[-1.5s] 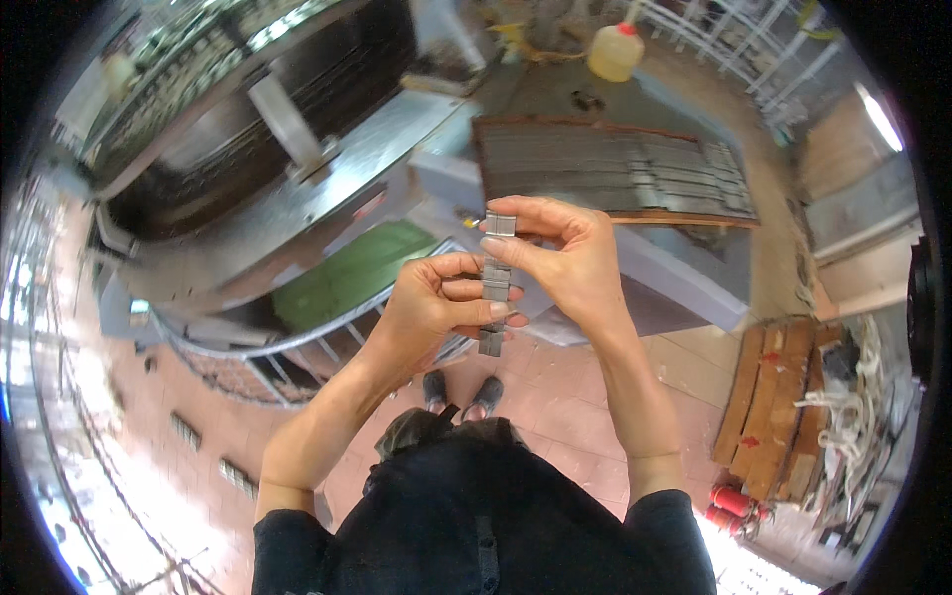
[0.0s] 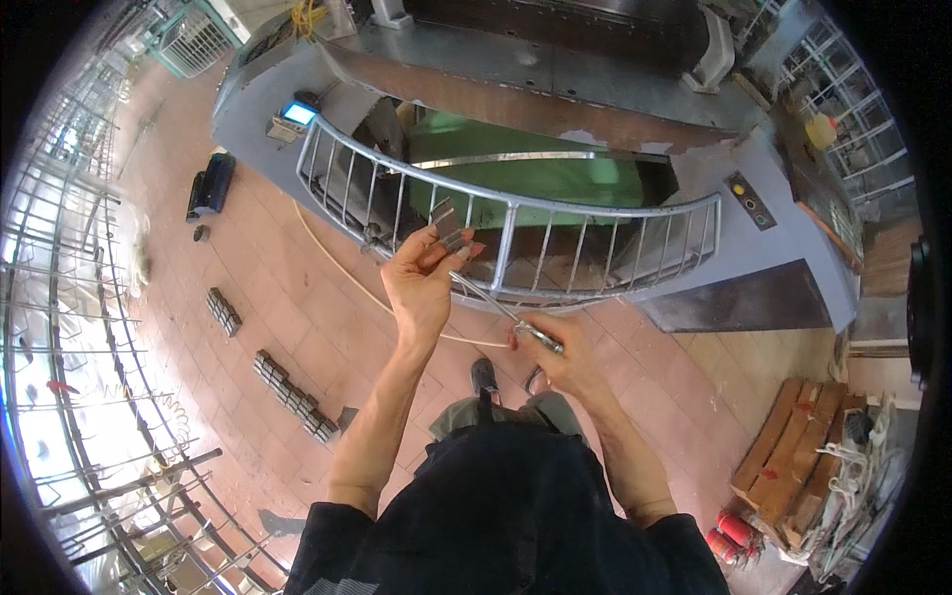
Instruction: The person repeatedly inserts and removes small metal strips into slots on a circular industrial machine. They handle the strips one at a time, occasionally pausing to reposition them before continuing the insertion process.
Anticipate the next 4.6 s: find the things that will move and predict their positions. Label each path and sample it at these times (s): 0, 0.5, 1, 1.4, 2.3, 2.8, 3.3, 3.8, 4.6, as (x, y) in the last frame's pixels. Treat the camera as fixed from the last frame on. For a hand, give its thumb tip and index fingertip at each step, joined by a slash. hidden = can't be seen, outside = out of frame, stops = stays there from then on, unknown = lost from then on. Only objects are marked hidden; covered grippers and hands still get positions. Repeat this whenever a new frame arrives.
bundle of thin metal strips (needles): (448, 228) (418, 219) (424, 194) (491, 193) (556, 173) (554, 188) (581, 209) (627, 234) (682, 256)
metal screwdriver: (518, 320) (481, 295) (515, 297) (601, 237) hidden hidden hidden hidden hidden
left hand: (461, 250)/(451, 223) (440, 241)/(412, 203) (441, 203)/(418, 183) (508, 214)/(491, 191) (557, 177)/(560, 172) (556, 196)/(566, 177) (578, 226)/(589, 207) (615, 246)/(628, 234) (671, 278)/(674, 264)
right hand: (526, 327)/(523, 328) (493, 311)/(494, 304) (525, 312)/(528, 295) (598, 261)/(608, 246) (554, 147)/(548, 150) (556, 165)/(549, 168) (583, 171)/(582, 179) (630, 203)/(627, 207) (699, 251)/(692, 256)

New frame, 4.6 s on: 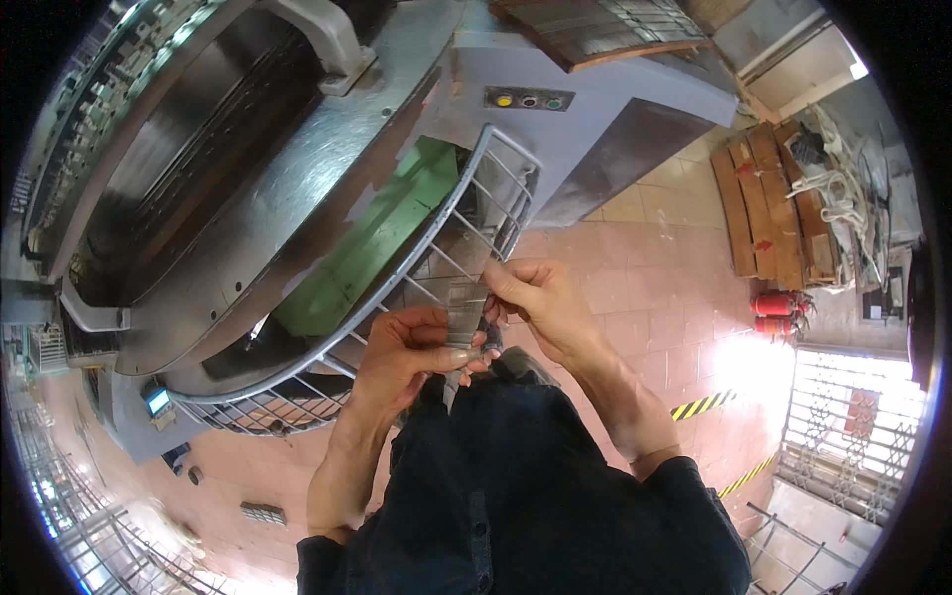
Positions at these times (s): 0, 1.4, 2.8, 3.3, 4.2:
bundle of thin metal strips (needles): (464, 315) (345, 297) (547, 329) (548, 313) (197, 196)
left hand: (466, 358)/(467, 320) (346, 296)/(342, 276) (556, 341)/(557, 315) (549, 328)/(551, 313) (214, 197)/(204, 191)
right hand: (476, 296)/(477, 299) (317, 279)/(325, 273) (550, 293)/(537, 280) (583, 255)/(539, 278) (242, 204)/(236, 187)

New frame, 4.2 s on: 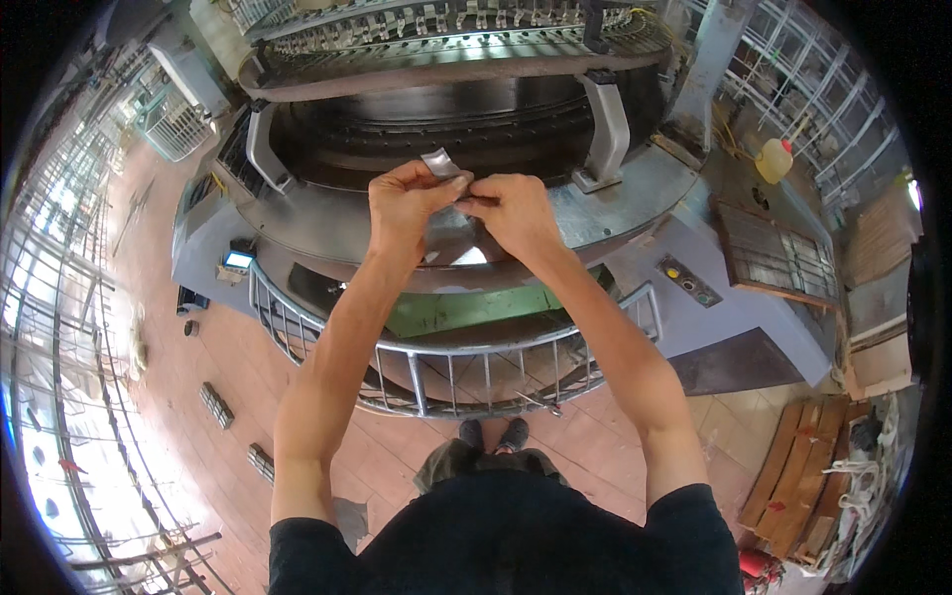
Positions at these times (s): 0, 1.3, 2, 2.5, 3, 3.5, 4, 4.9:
bundle of thin metal strips (needles): (445, 170) (400, 143) stops
left hand: (461, 184)/(456, 172) (444, 150)/(455, 140) stops
right hand: (469, 205)/(472, 190) (476, 130)/(480, 133) stops

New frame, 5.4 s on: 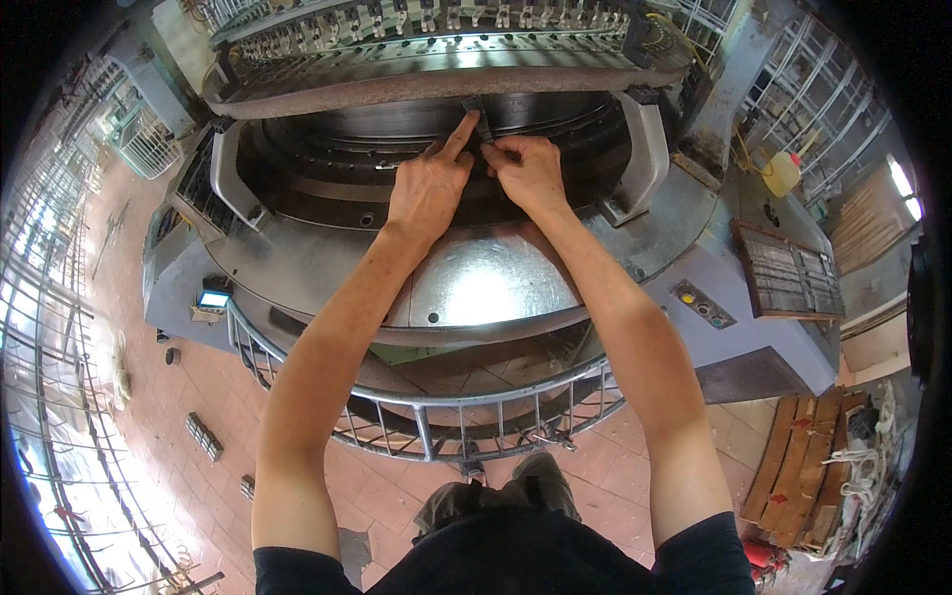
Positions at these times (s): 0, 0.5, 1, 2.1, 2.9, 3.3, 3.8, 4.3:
bundle of thin metal strips (needles): (390, 167) (389, 166) (389, 165) (432, 162) (434, 166) (435, 153) (434, 136) (437, 135)
small batch of thin metal strips: (480, 122) (481, 124) (481, 124) (482, 152) (479, 157) (476, 124) (473, 102) hidden
left hand: (447, 169)/(452, 170) (449, 169)/(454, 169) (448, 169)/(456, 167) (414, 153)/(487, 107) (422, 166)/(429, 167) (417, 159)/(422, 159) (418, 143)/(424, 142) (431, 158)/(440, 140)
right hand: (485, 147)/(489, 150) (486, 146)/(491, 151) (489, 146)/(494, 149) (478, 176)/(491, 176) (476, 173)/(485, 177) (476, 146)/(482, 146) (464, 112)/(479, 113) (463, 102)/(459, 111)

